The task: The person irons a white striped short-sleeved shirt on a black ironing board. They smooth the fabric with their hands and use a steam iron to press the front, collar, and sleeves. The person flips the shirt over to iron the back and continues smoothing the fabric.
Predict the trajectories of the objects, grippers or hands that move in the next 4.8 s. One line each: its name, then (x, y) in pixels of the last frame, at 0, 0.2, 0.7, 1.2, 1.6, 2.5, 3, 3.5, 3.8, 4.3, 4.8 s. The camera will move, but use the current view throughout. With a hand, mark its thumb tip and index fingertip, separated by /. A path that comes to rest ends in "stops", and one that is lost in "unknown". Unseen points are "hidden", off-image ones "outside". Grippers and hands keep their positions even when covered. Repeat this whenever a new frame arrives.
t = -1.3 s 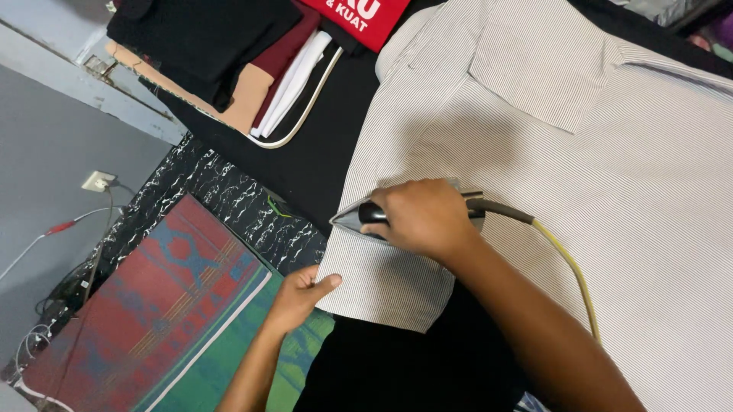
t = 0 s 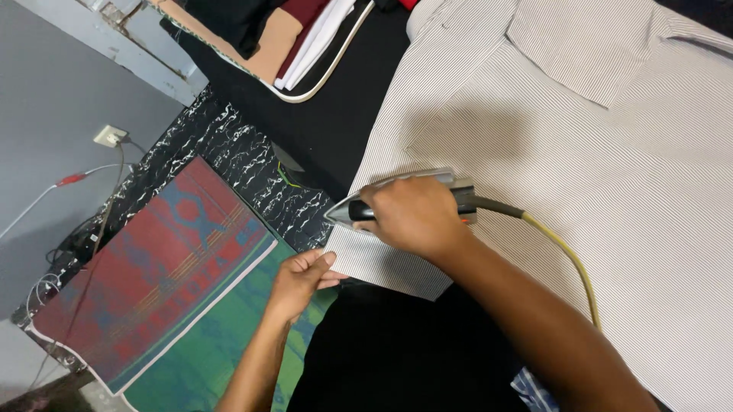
steam iron with black handle: (399, 206) (396, 212) (403, 176) (406, 195) (411, 232) (374, 213) (481, 172) (437, 171) (429, 178) (431, 181) (445, 138)
left hand: (331, 256)/(339, 253) (329, 256)/(338, 253) (321, 248)/(332, 253) (379, 265)/(384, 260) (366, 286)/(361, 301) (319, 268)/(341, 281) (330, 232)/(335, 230) (325, 243)/(329, 258) (326, 232)/(335, 238) (342, 222)/(348, 229) (341, 221)/(346, 238)
right hand: (363, 225)/(369, 205) (362, 236)/(368, 215) (369, 170)/(393, 160) (372, 191)/(392, 181) (386, 233)/(385, 231) (355, 220)/(367, 206) (446, 158)/(467, 152) (403, 167)/(424, 155) (392, 186)/(411, 174) (390, 199)/(403, 179) (412, 128)/(431, 122)

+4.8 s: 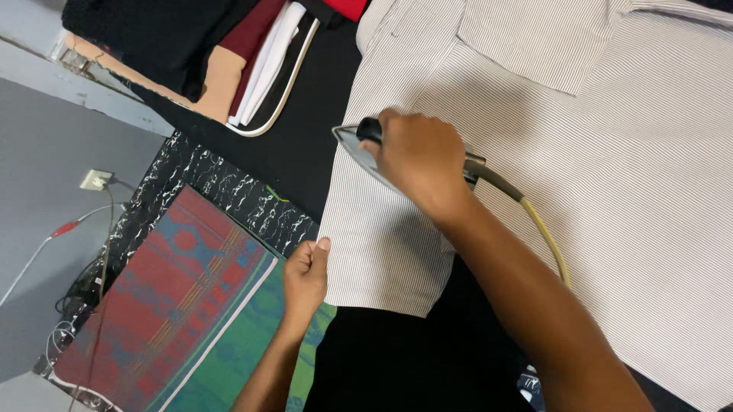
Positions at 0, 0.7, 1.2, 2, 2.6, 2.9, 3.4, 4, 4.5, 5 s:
steam iron with black handle: (403, 154) (408, 139) (408, 125) (451, 172) (610, 286) (582, 300) outside outside outside (595, 251)
white striped short-sleeved shirt: (544, 162) (546, 164) (548, 160) (591, 165) stops
left hand: (322, 246)/(330, 262) (320, 243)/(324, 269) (322, 242)/(312, 270) (326, 211)/(311, 191) (469, 183)/(457, 133) (480, 188)/(470, 140) (550, 275)/(567, 214) (537, 254)/(544, 193) (496, 183)/(481, 128) (480, 164)/(456, 115)
right hand: (369, 150)/(388, 140) (377, 126)/(394, 118) (368, 109)/(398, 104) (410, 160)/(431, 152) (565, 282)/(584, 269) (552, 294)/(540, 287) outside outside (723, 296)/outside (574, 225)/(568, 223)

